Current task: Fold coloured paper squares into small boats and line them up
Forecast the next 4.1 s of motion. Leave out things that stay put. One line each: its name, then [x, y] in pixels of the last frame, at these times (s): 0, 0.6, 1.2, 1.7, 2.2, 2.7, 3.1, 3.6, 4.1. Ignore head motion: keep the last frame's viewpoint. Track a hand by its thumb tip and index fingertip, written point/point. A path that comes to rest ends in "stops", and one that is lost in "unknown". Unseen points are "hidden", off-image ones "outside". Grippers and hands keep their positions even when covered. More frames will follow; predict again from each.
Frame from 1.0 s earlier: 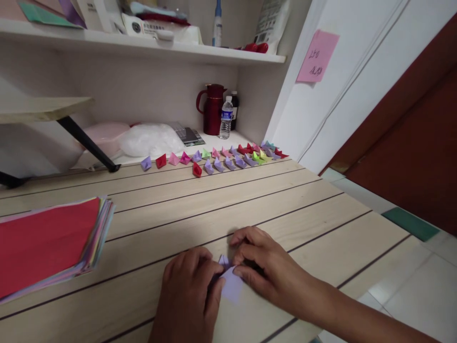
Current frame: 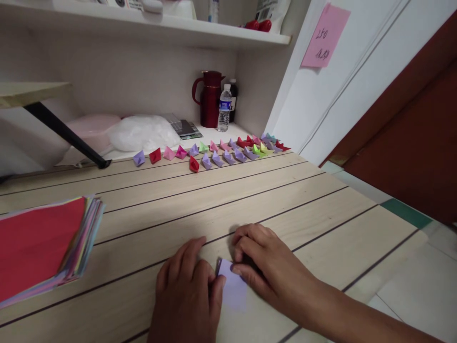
lavender folded origami paper: [231, 285] [233, 288] [234, 288] [233, 286] [236, 291] [230, 291] [236, 311] [278, 329] outside
left hand: [211, 274]/[212, 288] [208, 284]/[221, 286] [212, 279]/[222, 282] [213, 279]/[215, 288] [205, 290]/[230, 263] [223, 309]/[222, 275] [194, 337]/[217, 294] unknown
right hand: [236, 267]/[237, 265] [241, 282]/[230, 270] [236, 273]/[237, 279] [234, 265]/[241, 269] [232, 265]/[245, 267] outside/[227, 279] outside/[234, 311] outside/[274, 328] outside

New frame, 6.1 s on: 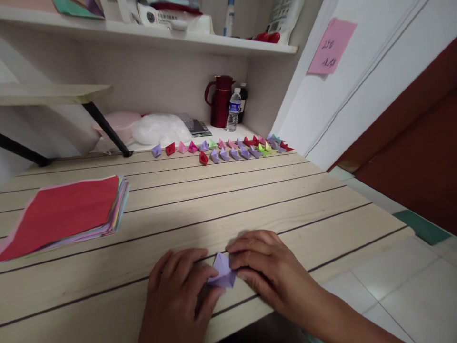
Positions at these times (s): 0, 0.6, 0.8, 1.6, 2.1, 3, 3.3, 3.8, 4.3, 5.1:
lavender folded origami paper: [223, 271] [224, 264] [223, 262] [221, 261] [222, 262] [213, 243] [207, 200] [205, 177] [209, 179] [213, 187]
left hand: [215, 286]/[215, 276] [215, 268]/[213, 272] [214, 267]/[208, 278] [198, 287]/[227, 262] [200, 299]/[220, 265] [181, 290]/[188, 263] [212, 209]/[201, 194] [206, 178]/[205, 186] [206, 179]/[209, 190] [209, 184]/[213, 195]
right hand: [238, 271]/[230, 269] [228, 262]/[229, 263] [226, 264]/[230, 262] [231, 257]/[224, 248] outside/[224, 272] [224, 245]/[219, 252] [213, 196]/[213, 211] [207, 174]/[206, 187] [224, 164]/[209, 166] [216, 183]/[205, 179]

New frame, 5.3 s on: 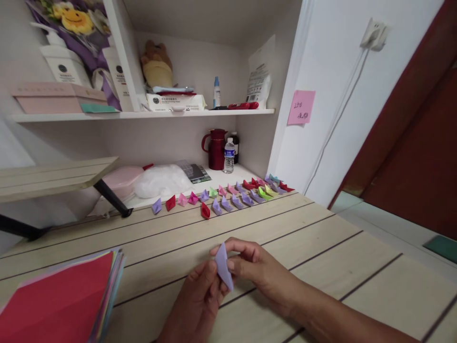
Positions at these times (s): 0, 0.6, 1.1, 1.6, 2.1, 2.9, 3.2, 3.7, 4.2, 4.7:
lavender folded origami paper: [224, 266] [226, 267] [230, 264] [213, 269] [220, 268] [215, 263] [212, 262] [212, 264] [220, 264] [220, 253]
left hand: [218, 260]/[219, 282] [222, 264]/[225, 266] [228, 273]/[238, 255] [219, 266]/[222, 253] [225, 267]/[229, 254] [218, 258]/[221, 258] [211, 258]/[211, 252] [214, 261]/[216, 249] [217, 270]/[222, 262] [220, 261]/[219, 251]
right hand: [223, 265]/[212, 257] [228, 269]/[231, 262] [238, 261]/[227, 263] [223, 271]/[211, 272] [228, 266]/[217, 268] [229, 250]/[220, 237] [231, 238]/[219, 250] [212, 285]/[226, 279] [217, 266]/[229, 281] [220, 259]/[230, 273]

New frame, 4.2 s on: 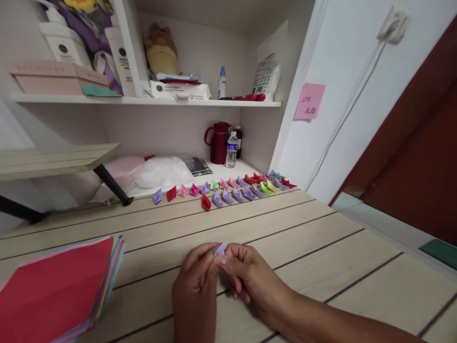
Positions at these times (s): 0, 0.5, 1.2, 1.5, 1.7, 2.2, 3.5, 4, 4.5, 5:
lavender folded origami paper: [220, 252] [220, 242] [212, 252] [213, 252] [211, 252] [223, 244] [216, 251] stops
left hand: [217, 258]/[222, 251] [220, 249]/[219, 240] [214, 249]/[221, 250] [210, 249]/[213, 252] [211, 250]/[213, 250] [217, 252]/[200, 240] [204, 244]/[213, 242] [210, 246]/[217, 243] [211, 244]/[223, 241] [214, 247]/[220, 243]
right hand: [217, 253]/[229, 269] [220, 247]/[229, 262] [218, 259]/[233, 269] [214, 264]/[224, 260] [218, 260]/[217, 234] [236, 246]/[232, 255] [224, 252]/[227, 257] [221, 254]/[225, 254] [216, 274]/[215, 233] [220, 264]/[214, 238]

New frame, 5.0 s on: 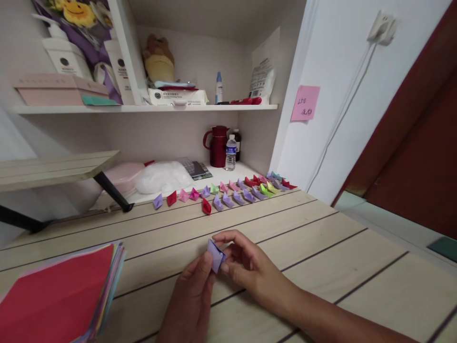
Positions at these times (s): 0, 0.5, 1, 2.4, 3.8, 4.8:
lavender folded origami paper: [216, 256] [219, 258] [218, 258] [218, 256] [225, 268] [227, 268]
left hand: [215, 252]/[222, 248] [219, 256]/[223, 254] [213, 250]/[221, 251] [212, 250]/[221, 251] [227, 263]/[230, 260] [221, 257]/[220, 258]
right hand: [221, 270]/[215, 243] [227, 264]/[219, 251] [225, 261]/[217, 252] [229, 256]/[224, 260] [231, 262]/[227, 262] [232, 259]/[235, 268]

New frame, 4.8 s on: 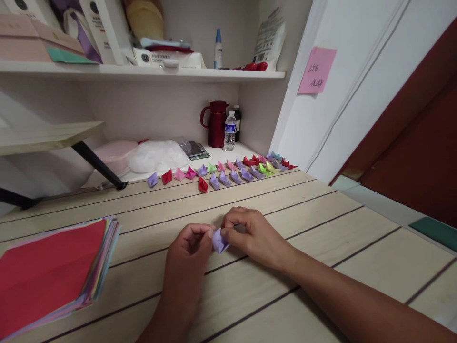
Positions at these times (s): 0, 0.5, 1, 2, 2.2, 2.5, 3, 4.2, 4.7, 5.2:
left hand: [214, 230]/[213, 231] [211, 231]/[210, 229] [215, 233]/[214, 233] [211, 230]/[210, 230] [209, 229]/[209, 229] [218, 237]/[205, 218] [213, 249]/[225, 248] [218, 245]/[224, 244] [225, 245]/[234, 241] [218, 248]/[225, 253]
right hand: [225, 233]/[228, 240] [218, 238]/[220, 232] [220, 236]/[218, 235] [219, 231]/[218, 233] [220, 232]/[217, 234] [225, 230]/[221, 233] [226, 235]/[221, 238] [228, 237]/[224, 237] [227, 239]/[225, 240] [228, 242]/[224, 243]

